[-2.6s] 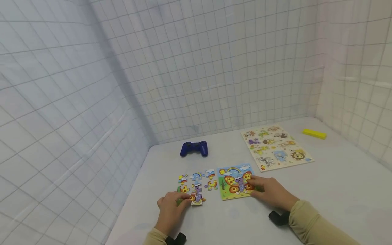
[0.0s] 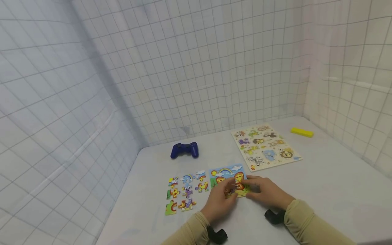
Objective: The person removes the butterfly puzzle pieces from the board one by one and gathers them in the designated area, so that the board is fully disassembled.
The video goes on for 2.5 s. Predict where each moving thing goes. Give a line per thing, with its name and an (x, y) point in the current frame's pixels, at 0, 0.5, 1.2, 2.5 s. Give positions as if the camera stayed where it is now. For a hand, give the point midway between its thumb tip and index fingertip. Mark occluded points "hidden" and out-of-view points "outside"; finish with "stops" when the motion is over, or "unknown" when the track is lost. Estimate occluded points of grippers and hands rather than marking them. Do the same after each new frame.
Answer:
corner puzzle piece with orange wing: (241, 190) (240, 189) (241, 189) (203, 192)
left hand: (230, 186) (230, 187) (232, 187) (193, 192)

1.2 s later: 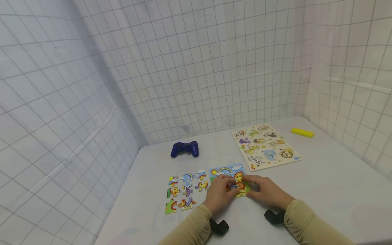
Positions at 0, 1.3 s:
corner puzzle piece with orange wing: (241, 189) (203, 191)
left hand: (232, 187) (193, 191)

